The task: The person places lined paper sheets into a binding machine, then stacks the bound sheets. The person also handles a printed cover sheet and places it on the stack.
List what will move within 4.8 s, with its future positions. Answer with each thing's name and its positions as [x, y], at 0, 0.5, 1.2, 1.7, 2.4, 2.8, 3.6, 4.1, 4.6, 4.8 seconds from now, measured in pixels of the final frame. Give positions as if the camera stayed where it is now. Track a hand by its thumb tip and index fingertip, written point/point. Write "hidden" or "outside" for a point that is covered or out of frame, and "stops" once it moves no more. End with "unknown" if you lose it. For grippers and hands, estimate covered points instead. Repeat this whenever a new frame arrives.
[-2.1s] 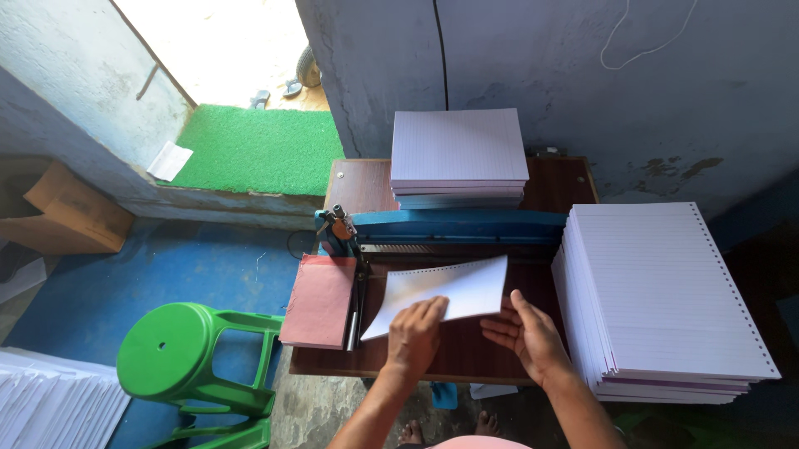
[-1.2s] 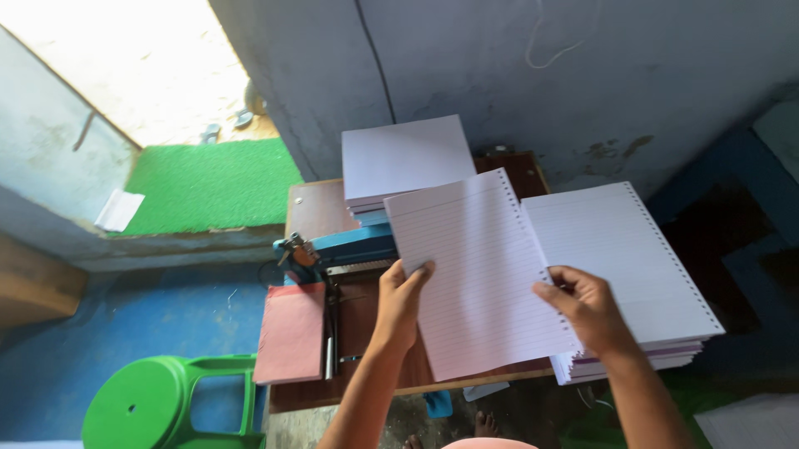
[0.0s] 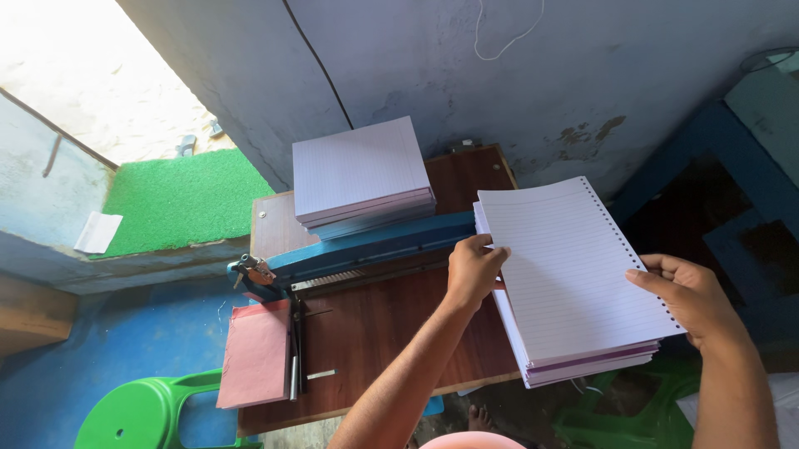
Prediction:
bunch of lined paper sheets: [573, 267] [572, 266] [571, 267] [574, 265] [548, 263] stops
left hand: [504, 250]/[497, 241] [503, 253]/[489, 240] [523, 252]/[498, 245] [546, 267]/[479, 251] [499, 259]/[468, 251] [434, 257]/[429, 251] [416, 272]/[418, 268] [402, 276]/[404, 273] [399, 269]/[405, 266] [383, 226]/[392, 226]
right hand: [629, 275]/[630, 270] [645, 278]/[646, 264] [632, 235]/[641, 237] [611, 240]/[616, 236] [604, 228]/[643, 200] [480, 176]/[485, 179] [406, 198]/[406, 186] [400, 194]/[402, 191] stops

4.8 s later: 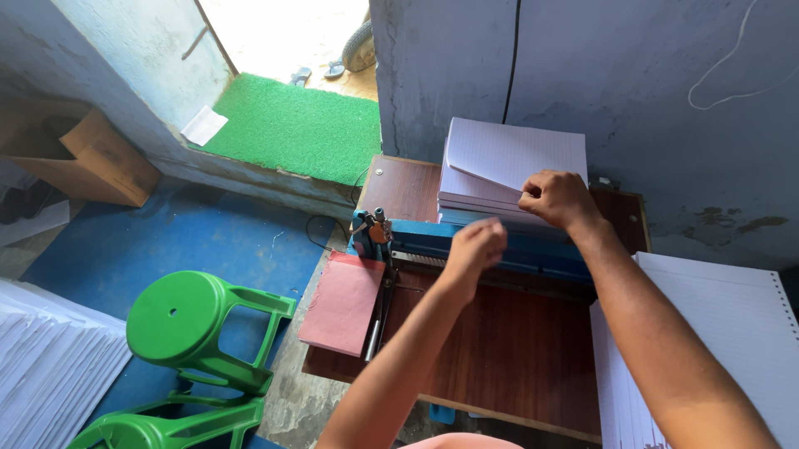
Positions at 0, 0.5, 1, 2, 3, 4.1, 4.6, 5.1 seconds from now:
bunch of lined paper sheets: [517, 155] [514, 163] [512, 175] [468, 327] [457, 308] stops
left hand: [500, 226]/[503, 229] [475, 184]/[481, 191] [468, 201]/[475, 209] [424, 358]/[428, 367] [419, 324]/[425, 329] [415, 324]/[414, 326] [424, 329]/[425, 328] [430, 333]/[430, 332]
right hand: [525, 195]/[528, 196] [519, 205]/[522, 202] [542, 219]/[523, 228] [515, 365]/[514, 372] [520, 341]/[518, 335] [502, 331]/[508, 323] [502, 332]/[520, 320] [507, 331]/[523, 319]

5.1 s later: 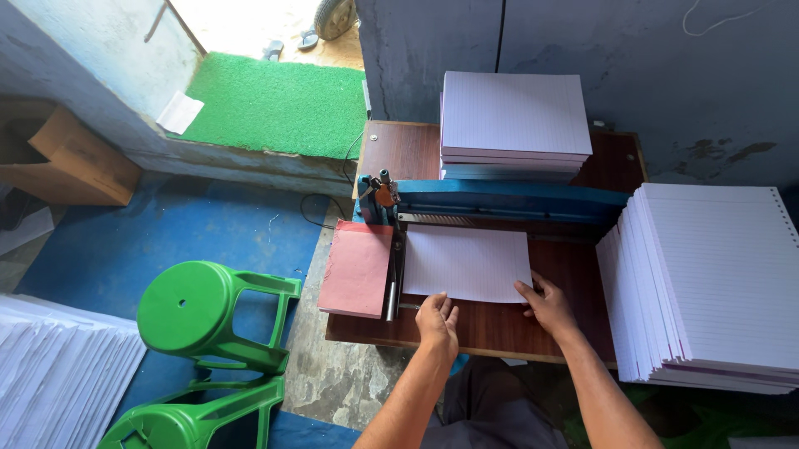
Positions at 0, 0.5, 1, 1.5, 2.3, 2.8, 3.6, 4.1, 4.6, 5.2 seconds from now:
bunch of lined paper sheets: [467, 263] [467, 262] [466, 261] [463, 262] [465, 279] [468, 259] [576, 239] [691, 264] [685, 274] [685, 277]
left hand: [440, 295]/[440, 294] [441, 296]/[442, 291] [436, 296]/[435, 290] [429, 290]/[433, 289] [467, 327]/[481, 297] [466, 270]/[475, 262] [529, 220]/[529, 217] [655, 232]/[639, 233] [635, 240]/[621, 239] [639, 250]/[620, 237]
right hand: [515, 283]/[529, 271] [514, 284]/[529, 269] [522, 284]/[526, 264] [524, 288]/[525, 276] [526, 311]/[522, 308] [556, 276]/[528, 278] [649, 265]/[644, 258] [772, 291]/[773, 288] [759, 301]/[769, 287] [753, 306]/[765, 292]

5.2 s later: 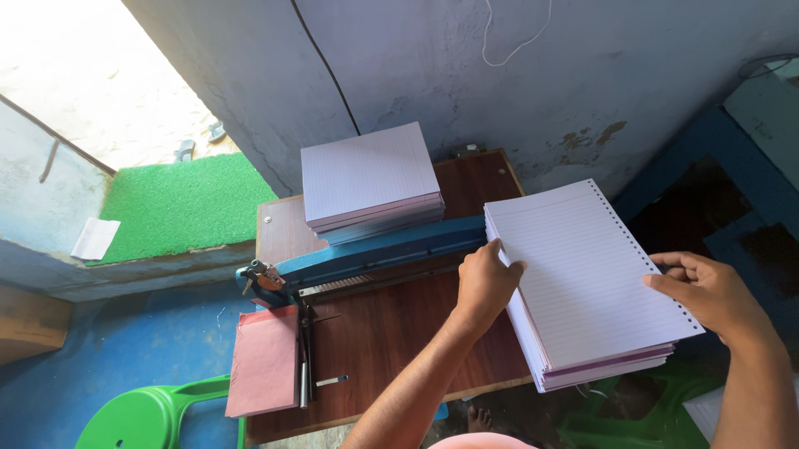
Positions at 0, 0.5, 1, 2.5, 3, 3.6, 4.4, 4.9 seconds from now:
bunch of lined paper sheets: [587, 269] [585, 267] [587, 269] [608, 264] stops
left hand: [522, 263]/[507, 254] [534, 273]/[505, 259] [525, 267]/[503, 251] [375, 230]/[381, 207] [376, 231]/[381, 204] [380, 226]/[379, 202] [396, 205]/[389, 187] [397, 201]/[398, 201]
right hand: [645, 282]/[654, 263] [626, 282]/[649, 254] [625, 263]/[664, 229] [447, 169]/[454, 171] [442, 162]/[454, 173] [450, 170]/[449, 173] [452, 168]/[451, 169] [452, 160]/[447, 172]

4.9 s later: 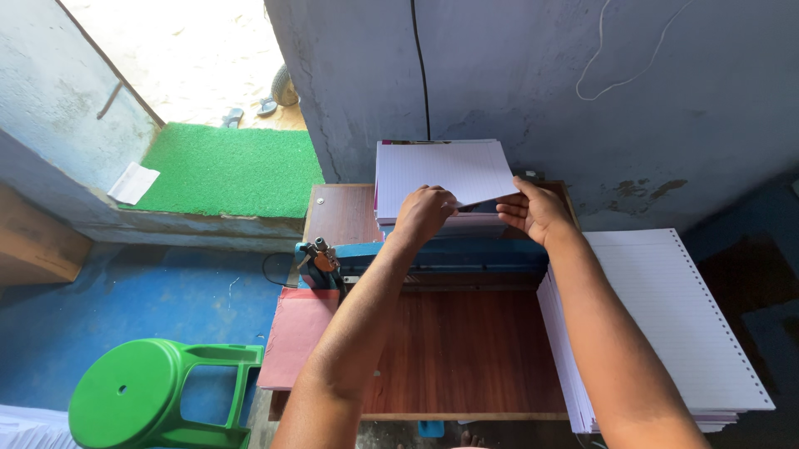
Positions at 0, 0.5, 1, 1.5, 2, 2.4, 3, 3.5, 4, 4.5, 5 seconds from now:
lined sheets with printed cover: [444, 177] [444, 178] [444, 178] [440, 178] [442, 178] [442, 178] [443, 177] [442, 200] [438, 308] [447, 323] [445, 317]
left hand: [452, 207]/[452, 208] [454, 209]/[452, 207] [454, 208]/[454, 206] [456, 218]/[453, 203] [455, 219]/[453, 205] [456, 221]/[454, 204] [433, 205]/[439, 188] [400, 191]/[407, 194] [385, 290]/[380, 288] [385, 315]/[380, 292] [388, 307]/[392, 303]
right hand: [516, 179]/[506, 190] [532, 178]/[513, 196] [522, 195]/[516, 197] [516, 187]/[516, 195] [518, 209]/[518, 205] [521, 198]/[520, 200] [517, 180]/[519, 173] [518, 186]/[522, 179] [514, 287]/[511, 284] [519, 312]/[516, 299] [525, 310]/[511, 301]

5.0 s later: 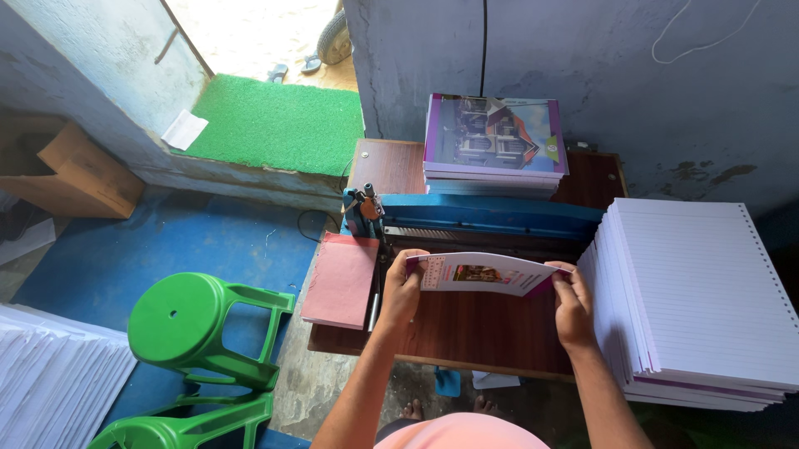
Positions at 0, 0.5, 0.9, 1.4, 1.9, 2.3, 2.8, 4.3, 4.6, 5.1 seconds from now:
lined sheets with printed cover: [482, 274] [484, 275] [479, 286] [476, 294] [472, 291] [466, 279] [456, 278] stops
left hand: [424, 262]/[428, 259] [423, 264]/[426, 263] [419, 268]/[422, 268] [414, 304]/[423, 295] [409, 320]/[423, 306] [400, 301]/[414, 273] [445, 326]/[446, 326] [437, 312]/[441, 309] [434, 312]/[438, 310] [432, 316]/[432, 312]
right hand: [560, 279]/[546, 269] [562, 275]/[551, 263] [574, 291]/[561, 284] [555, 322]/[547, 319] [542, 330]/[535, 329] [533, 313]/[525, 311] [523, 308]/[517, 307] [506, 302]/[518, 288] stops

